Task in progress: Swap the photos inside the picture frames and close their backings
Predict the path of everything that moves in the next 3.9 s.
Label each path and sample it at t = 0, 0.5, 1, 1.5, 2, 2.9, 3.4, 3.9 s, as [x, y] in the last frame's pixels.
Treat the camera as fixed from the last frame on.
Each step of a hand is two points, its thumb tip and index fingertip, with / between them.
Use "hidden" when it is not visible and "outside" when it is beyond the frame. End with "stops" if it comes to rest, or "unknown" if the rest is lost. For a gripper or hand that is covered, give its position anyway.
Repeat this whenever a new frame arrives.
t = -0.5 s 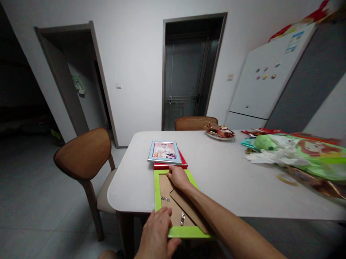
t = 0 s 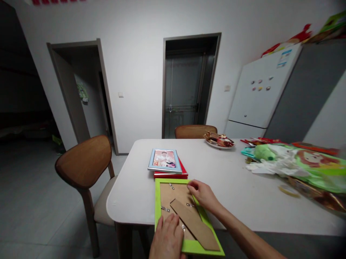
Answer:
green picture frame: [184, 212] [199, 199] [231, 195] stops
light blue picture frame: [165, 160] [165, 160] [165, 160] [165, 160] [164, 160] [166, 204] [173, 204] [175, 211]
brown backing board with stand: hidden hidden hidden hidden hidden [171, 199] [172, 204] [175, 210]
left hand: outside/[185, 232] [199, 237]/[195, 223] [223, 221]/[212, 192] [213, 212]/[209, 191] [164, 188]/[163, 175] [160, 215]/[141, 193] [153, 220]/[143, 210] [163, 254]/[154, 221]
right hand: [188, 186]/[187, 189] [188, 206]/[177, 206] [242, 188]/[241, 181] [238, 185]/[236, 180] [173, 176]/[170, 168] [166, 240]/[154, 205] [178, 249]/[162, 214] outside/[170, 235]

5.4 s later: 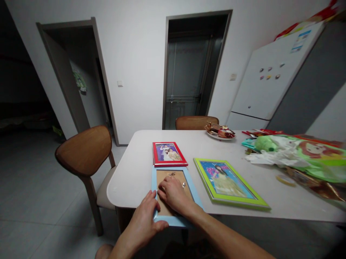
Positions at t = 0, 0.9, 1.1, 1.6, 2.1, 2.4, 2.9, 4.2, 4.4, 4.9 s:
brown backing board with stand: [175, 193] [175, 193] [174, 192] [154, 186] [129, 188] [126, 188] stops
pink photo with cream paper back: hidden hidden hidden [177, 180] [177, 180] [176, 191] [162, 176] [143, 190] [144, 180] [180, 194]
left hand: [164, 225]/[162, 213] [163, 227]/[161, 214] [163, 226]/[161, 206] [141, 186]/[135, 178] [117, 192]/[114, 182] [158, 211]/[158, 193] [164, 199]/[166, 178] [142, 215]/[152, 195] [139, 194]/[142, 183] [160, 205]/[155, 189]
right hand: [159, 190]/[160, 189] [174, 208]/[170, 194] [179, 200]/[172, 189] [171, 189]/[168, 179] [193, 191]/[190, 178] [192, 186]/[190, 171] [185, 181]/[189, 166] [160, 191]/[156, 176] [163, 184]/[162, 176] [190, 183]/[185, 174]

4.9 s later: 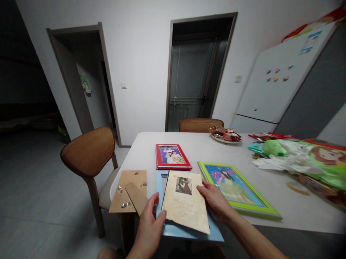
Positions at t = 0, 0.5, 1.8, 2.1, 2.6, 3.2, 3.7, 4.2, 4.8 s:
brown backing board with stand: [130, 191] [130, 191] [134, 184] [170, 194] [181, 196] stops
left hand: [165, 209]/[159, 193] [172, 225]/[173, 208] [128, 204]/[131, 192] [165, 221]/[168, 208] [176, 224]/[182, 218] [174, 236]/[178, 222] [175, 233]/[177, 223] [174, 235]/[176, 225] [175, 234]/[176, 221]
right hand: [196, 187]/[190, 178] [189, 182]/[185, 175] [146, 205]/[145, 187] [190, 217]/[182, 201] [199, 218]/[192, 205] [194, 191]/[189, 191] [191, 187]/[188, 189] [194, 192]/[189, 193] [181, 222]/[178, 226]

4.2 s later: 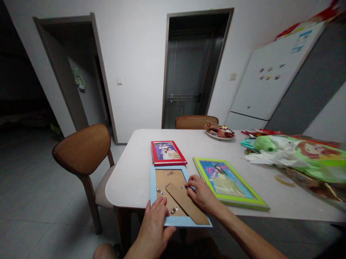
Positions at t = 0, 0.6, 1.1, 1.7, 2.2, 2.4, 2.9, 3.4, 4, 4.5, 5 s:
light blue picture frame: [176, 194] [175, 193] [174, 193] [173, 193] [173, 194] [173, 194] [174, 195] [177, 197] [199, 178] [228, 173] [222, 176]
brown backing board with stand: [175, 191] [174, 192] [173, 190] [173, 191] [173, 192] [172, 192] [174, 193] [176, 194] [191, 175] hidden hidden
pink photo with cream paper back: hidden hidden hidden hidden hidden hidden hidden hidden hidden [227, 170] [221, 174]
left hand: [169, 229]/[171, 219] [170, 228]/[171, 215] [169, 229]/[171, 210] [169, 228]/[171, 213] [168, 229]/[169, 204] [167, 231]/[169, 204] [166, 232]/[168, 204] [171, 236]/[173, 217] [197, 207]/[192, 198] [213, 190]/[210, 174] [190, 190]/[188, 179]
right hand: [188, 188]/[184, 188] [176, 217]/[173, 220] [165, 193]/[161, 194] [160, 191]/[157, 194] [170, 172]/[168, 174] [166, 172]/[164, 174] [168, 170]/[167, 172] [174, 165]/[172, 171] [188, 186]/[179, 183] [240, 171]/[240, 165] [220, 167]/[217, 160]

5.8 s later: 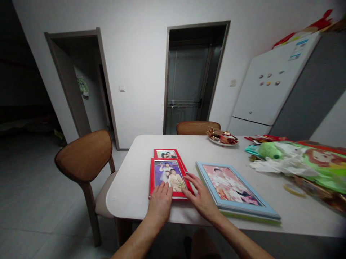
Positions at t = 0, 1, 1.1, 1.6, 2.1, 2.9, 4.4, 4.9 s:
red picture frame: [170, 177] [174, 204] [174, 206] [174, 201] [174, 202] [173, 201] [176, 205] [175, 202]
brown backing board with stand: hidden [175, 202] [173, 205] [172, 200] [173, 202] [173, 201] [170, 195] [132, 197]
purple photo with cream paper back: [170, 176] hidden hidden hidden hidden hidden hidden [174, 200]
left hand: [169, 195]/[175, 188] [156, 239]/[149, 213] [154, 243]/[148, 218] [161, 232]/[154, 204] [165, 241]/[160, 224] [164, 242]/[162, 229] [159, 208]/[155, 191] [123, 202]/[120, 194]
right hand: [182, 188]/[181, 179] [167, 245]/[152, 221] [166, 247]/[152, 229] [181, 197]/[174, 189] [184, 191]/[180, 191] [160, 197]/[158, 197] [174, 199]/[169, 187] [189, 198]/[187, 186]

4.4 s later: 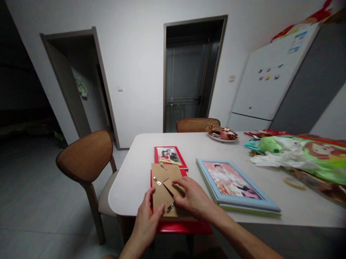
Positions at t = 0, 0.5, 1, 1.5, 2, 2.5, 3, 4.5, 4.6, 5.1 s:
brown backing board with stand: [170, 191] [133, 195] [127, 200] stops
purple photo with cream paper back: hidden [176, 197] [176, 194] [154, 188] [150, 196] [149, 196] [155, 186] [177, 194] [176, 195] [175, 197]
left hand: [161, 205]/[156, 189] [125, 200]/[122, 192] [171, 220]/[167, 195] [151, 199]/[148, 181] [136, 209]/[134, 198] [152, 222]/[156, 199] [150, 193]/[150, 186] [169, 222]/[174, 208] [170, 222]/[174, 208] [134, 232]/[140, 202]
right hand: [175, 196]/[170, 184] [191, 195]/[188, 183] [192, 188]/[192, 172] [190, 187]/[189, 172] [193, 190]/[190, 182] [163, 192]/[162, 176] [171, 184]/[170, 177] [186, 183]/[183, 183] [185, 185]/[184, 184] [182, 192]/[182, 185]

